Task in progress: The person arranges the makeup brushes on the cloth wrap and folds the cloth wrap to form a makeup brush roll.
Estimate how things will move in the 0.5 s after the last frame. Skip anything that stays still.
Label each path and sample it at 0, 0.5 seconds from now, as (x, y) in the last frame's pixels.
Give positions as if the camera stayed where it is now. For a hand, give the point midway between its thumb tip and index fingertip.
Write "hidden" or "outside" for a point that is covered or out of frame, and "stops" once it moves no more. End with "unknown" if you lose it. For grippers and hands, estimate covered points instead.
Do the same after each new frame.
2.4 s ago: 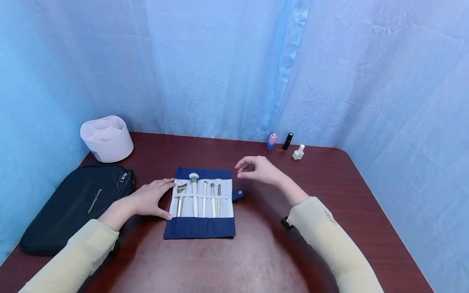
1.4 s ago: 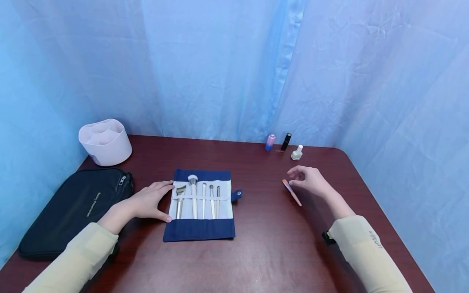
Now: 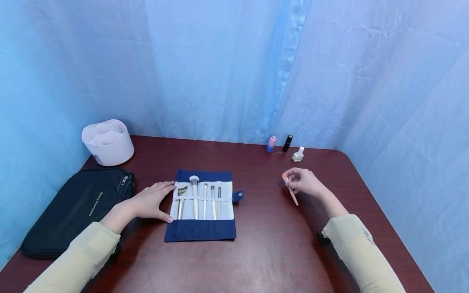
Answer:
pink makeup brush: (291, 190) (281, 176)
right hand: (288, 179) (280, 166)

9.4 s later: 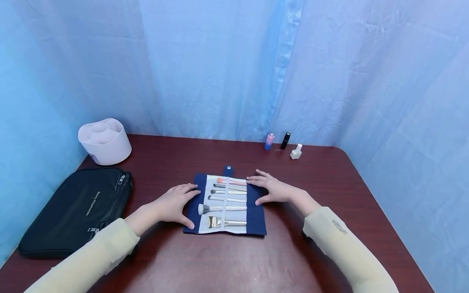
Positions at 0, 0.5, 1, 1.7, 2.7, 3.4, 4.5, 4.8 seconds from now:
navy cloth brush wrap: (224, 204) (224, 204) (225, 204) (225, 198) (225, 197) (225, 194) (226, 182) (226, 182)
left hand: (203, 207) (205, 206) (201, 224) (200, 203) (200, 199) (202, 207) (204, 174) (205, 174)
right hand: (254, 190) (251, 192) (253, 223) (258, 206) (253, 207) (253, 204) (253, 175) (253, 175)

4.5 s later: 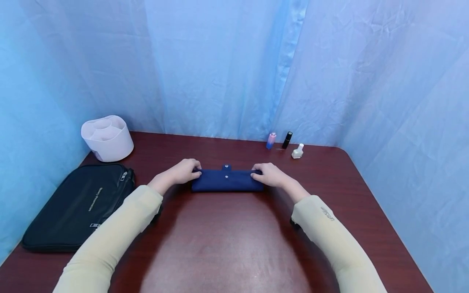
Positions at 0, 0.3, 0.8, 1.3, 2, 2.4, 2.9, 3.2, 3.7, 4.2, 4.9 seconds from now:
navy cloth brush wrap: (227, 181) (227, 180) (229, 184) (231, 188) (230, 189) (230, 190) stops
left hand: (205, 172) (207, 172) (208, 178) (221, 185) (220, 189) stops
right hand: (255, 174) (254, 173) (253, 176) (255, 180) (237, 177) (233, 181) (232, 183) (231, 183) (230, 186) stops

